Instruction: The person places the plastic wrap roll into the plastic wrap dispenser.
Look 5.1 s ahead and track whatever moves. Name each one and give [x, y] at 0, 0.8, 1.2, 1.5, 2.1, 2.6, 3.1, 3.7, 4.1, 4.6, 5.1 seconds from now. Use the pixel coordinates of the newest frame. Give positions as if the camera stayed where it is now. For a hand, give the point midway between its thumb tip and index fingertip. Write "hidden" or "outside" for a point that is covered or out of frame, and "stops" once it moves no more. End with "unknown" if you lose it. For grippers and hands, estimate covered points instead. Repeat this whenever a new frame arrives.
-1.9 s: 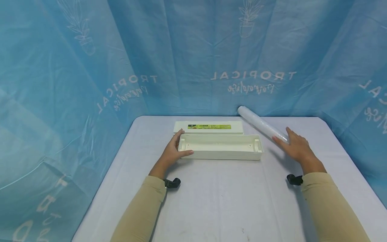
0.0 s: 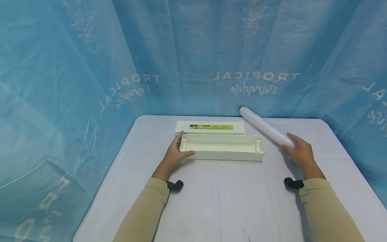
clear plastic wrap roll: [266, 127] [268, 127] [269, 126] [268, 125] [267, 125] [266, 124] [264, 123] [263, 122] [262, 121] stops
right hand: [280, 140] [281, 138] [282, 137] [282, 136] [282, 135] [281, 133] [280, 132] [278, 130] stops

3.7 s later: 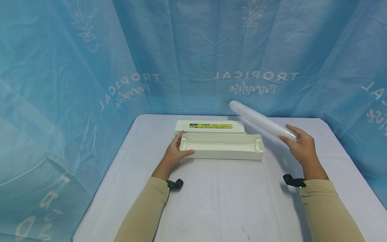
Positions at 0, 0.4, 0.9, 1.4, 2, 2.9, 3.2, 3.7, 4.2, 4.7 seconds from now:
clear plastic wrap roll: [262, 120] [261, 120] [260, 120] [258, 121] [256, 121] [252, 122] [251, 122] [249, 124] [246, 125] [242, 127]
right hand: [278, 129] [277, 128] [277, 128] [276, 129] [275, 128] [271, 129] [270, 128] [268, 128] [266, 130] [262, 131]

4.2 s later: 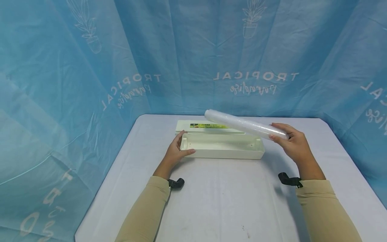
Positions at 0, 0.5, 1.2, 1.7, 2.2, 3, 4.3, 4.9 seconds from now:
clear plastic wrap roll: [246, 124] [242, 127] [236, 129] [232, 131] [229, 133] [224, 137] [223, 141] [222, 141]
right hand: [266, 129] [262, 131] [257, 131] [253, 132] [250, 133] [245, 134] [242, 137] [242, 137]

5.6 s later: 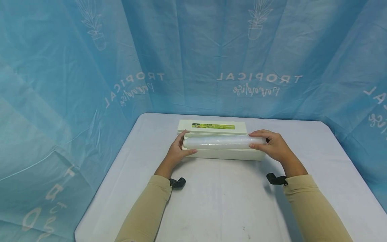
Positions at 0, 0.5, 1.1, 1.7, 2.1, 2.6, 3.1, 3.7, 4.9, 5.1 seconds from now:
right hand: [246, 140] [245, 141] [244, 142] [243, 144] [242, 145] [242, 144] [250, 144] stops

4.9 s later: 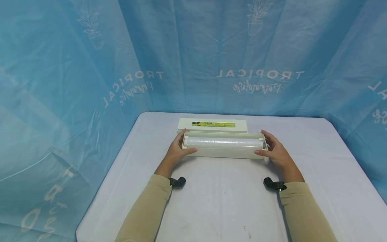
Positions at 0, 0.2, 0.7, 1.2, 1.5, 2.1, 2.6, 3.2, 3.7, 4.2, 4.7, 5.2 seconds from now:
left hand: [187, 138] [186, 138] [170, 124] [180, 124] [183, 124] [183, 124] [182, 126] [180, 127] [179, 125] [181, 121] [183, 119] [185, 122]

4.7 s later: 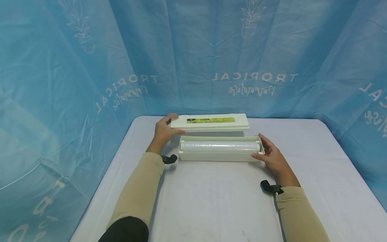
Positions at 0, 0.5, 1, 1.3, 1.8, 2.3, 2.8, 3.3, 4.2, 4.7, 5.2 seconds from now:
white dispenser lid with green label: [210, 122] [214, 124] [215, 127] [216, 128] [218, 130] [219, 131] [220, 133] [220, 135] [222, 136] [221, 139] [221, 141]
left hand: [178, 123] [181, 125] [181, 127] [182, 129] [182, 130] [184, 132] [184, 133] [184, 136] [185, 137] [184, 141] [185, 144]

